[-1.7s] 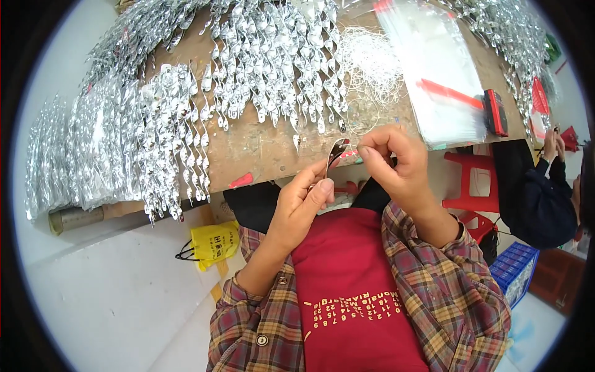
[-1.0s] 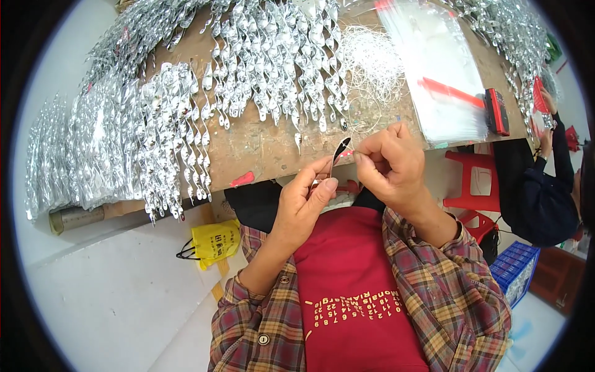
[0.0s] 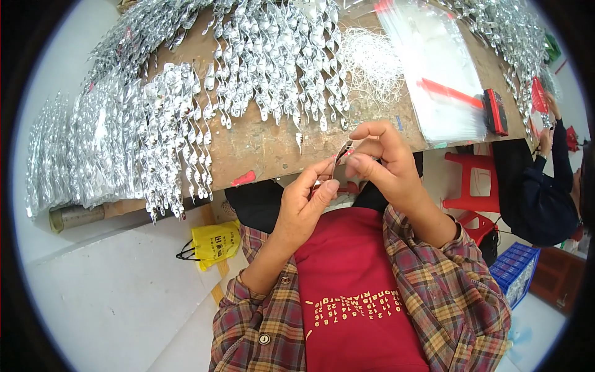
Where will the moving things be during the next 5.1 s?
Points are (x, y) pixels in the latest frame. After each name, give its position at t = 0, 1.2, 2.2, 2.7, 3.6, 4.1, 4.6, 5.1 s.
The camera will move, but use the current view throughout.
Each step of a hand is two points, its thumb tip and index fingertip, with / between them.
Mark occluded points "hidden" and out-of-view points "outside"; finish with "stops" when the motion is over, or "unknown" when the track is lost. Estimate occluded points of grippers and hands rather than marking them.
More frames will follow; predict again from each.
silver spiral strip: (338, 158) (347, 170) (343, 175) (359, 164) (309, 200) (255, 231) (261, 223) (259, 222)
white string: (349, 153) (349, 164) (338, 160) (362, 157) (341, 168) (342, 170) (336, 171) (334, 170)
left hand: (333, 181)/(334, 161) (338, 161)/(342, 160) (332, 159)/(333, 163) (348, 176)/(353, 147) (305, 212)/(317, 194) (331, 182)/(334, 172) (330, 176)/(331, 171) (327, 175)/(332, 167)
right hand: (355, 158)/(356, 136) (351, 165)/(351, 160) (348, 165)/(342, 164) (374, 142)/(367, 145) (369, 132)/(364, 135) (354, 156)/(349, 155) (349, 171)/(341, 164) (344, 169)/(341, 166)

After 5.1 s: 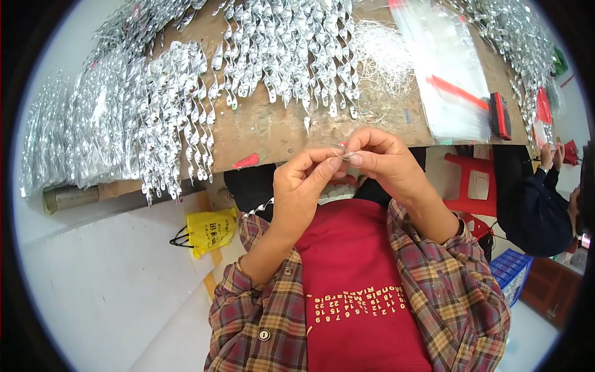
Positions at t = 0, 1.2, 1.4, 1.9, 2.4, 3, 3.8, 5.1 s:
silver spiral strip: (261, 206) (258, 214) (258, 214) (260, 211) (262, 210) (348, 178) hidden hidden
white string: (343, 156) (344, 160) (345, 160) (348, 161) (357, 154) hidden hidden hidden
left hand: (335, 161)/(341, 153) (336, 160)/(343, 160) (336, 161)/(343, 162) (340, 163)/(343, 160) (348, 167)/(349, 160) (336, 185)/(342, 166) (183, 94)/(169, 74) (350, 146)/(359, 124)
right hand: (353, 156)/(350, 153) (353, 161)/(351, 154) (358, 162)/(356, 158) (358, 163)/(359, 158) (373, 138)/(368, 140) (427, 90)/(420, 86) (409, 108)/(403, 104) (376, 138)/(380, 136)

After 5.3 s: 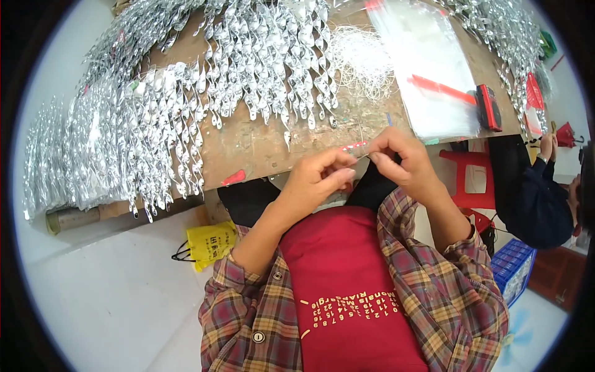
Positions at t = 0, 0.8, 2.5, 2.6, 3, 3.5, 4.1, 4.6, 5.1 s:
silver spiral strip: hidden hidden (317, 165) (317, 165) (319, 167) (321, 168) (328, 170) (326, 191) (344, 171)
white string: (363, 156) (344, 168) (360, 153) (361, 152) (362, 144) (361, 147) (358, 153) (347, 175) (347, 169)
left hand: (349, 173)/(355, 166) (328, 175)/(329, 170) (306, 189)/(302, 164) (307, 190)/(303, 164) (313, 196)/(307, 167) (314, 199)/(309, 169) (312, 202)/(310, 175) (309, 192)/(314, 164) (335, 172)/(334, 168)
right hand: (378, 157)/(379, 155) (362, 168)/(360, 163) (369, 162)/(369, 160) (370, 161)/(370, 160) (371, 150)/(374, 152) (370, 152)/(373, 154) (363, 149)/(367, 151) (355, 175)/(355, 171) (355, 170)/(352, 166)

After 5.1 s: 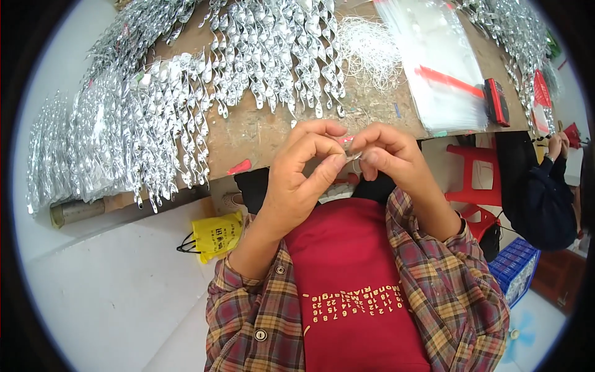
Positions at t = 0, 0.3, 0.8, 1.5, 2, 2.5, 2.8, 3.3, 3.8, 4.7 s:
silver spiral strip: (350, 160) (352, 160) (303, 176) (278, 191) (261, 201) (263, 199) (261, 199) (262, 199) (261, 198) (260, 206)
white string: (352, 157) (358, 151) (351, 149) (344, 165) (346, 154) (345, 152) (337, 154) (338, 152) (337, 157) (348, 166)
left hand: (340, 160)/(339, 157) (352, 169)/(350, 140) (310, 181)/(323, 164) (332, 210)/(343, 190) (330, 161)/(331, 158) (335, 165)/(336, 157) (331, 159)/(337, 153) (333, 159)/(335, 158) (330, 164)/(329, 161) (337, 165)/(338, 167)
right hand: (360, 158)/(357, 155) (365, 142)/(359, 146) (384, 126)/(380, 130) (358, 141)/(353, 145) (370, 142)/(367, 128) (354, 152)/(352, 145) (351, 154)/(347, 151) (352, 153)/(346, 149) (348, 157)/(349, 152) (357, 156)/(353, 151)

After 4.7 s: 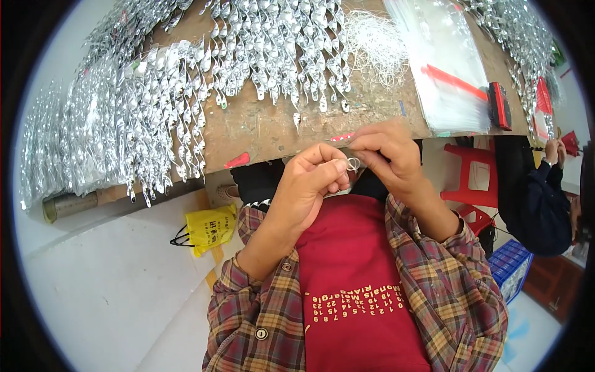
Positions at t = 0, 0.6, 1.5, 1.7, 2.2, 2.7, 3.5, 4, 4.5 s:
silver spiral strip: (260, 203) (263, 202) (262, 201) (261, 203) (205, 98) hidden hidden hidden hidden
white string: (352, 164) (348, 158) (350, 150) (362, 147) hidden hidden hidden hidden hidden
silver spiral strip: hidden hidden hidden hidden hidden hidden (346, 89) (283, 122) (281, 129)
left hand: (341, 162)/(342, 164) (342, 159)/(344, 157) (341, 158)/(346, 153) (350, 178)/(360, 167) (207, 123)/(201, 116) (208, 88)/(196, 72) (291, 108)/(297, 97) (252, 71)/(259, 57) (277, 145)/(283, 133)
right hand: (361, 153)/(358, 148) (357, 156)/(358, 153) (360, 148)/(356, 144) (370, 125)/(367, 122) (411, 101)/(402, 93) (387, 96)/(383, 88) (364, 144)/(367, 154) (343, 201)/(350, 195) (360, 76)/(356, 74)

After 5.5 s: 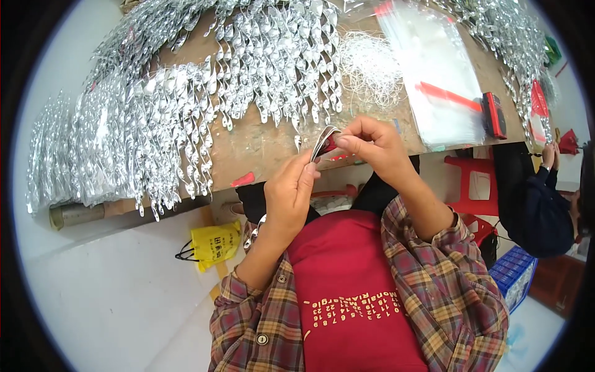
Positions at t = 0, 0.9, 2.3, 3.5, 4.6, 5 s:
silver spiral strip: (318, 151) (233, 176) (321, 168) (309, 161) (319, 170) (320, 174)
white string: hidden hidden (354, 161) (354, 125) (341, 162) (345, 162)
left hand: (312, 166)/(312, 149) (221, 173)/(234, 157) (316, 185)/(316, 167) (304, 182)/(304, 166) (315, 189)/(312, 169) (316, 192)/(314, 172)
right hand: (343, 140)/(344, 142) (358, 21)/(352, 15) (364, 160)/(366, 151) (364, 122)/(365, 122) (354, 167)/(354, 157) (354, 163)/(353, 150)

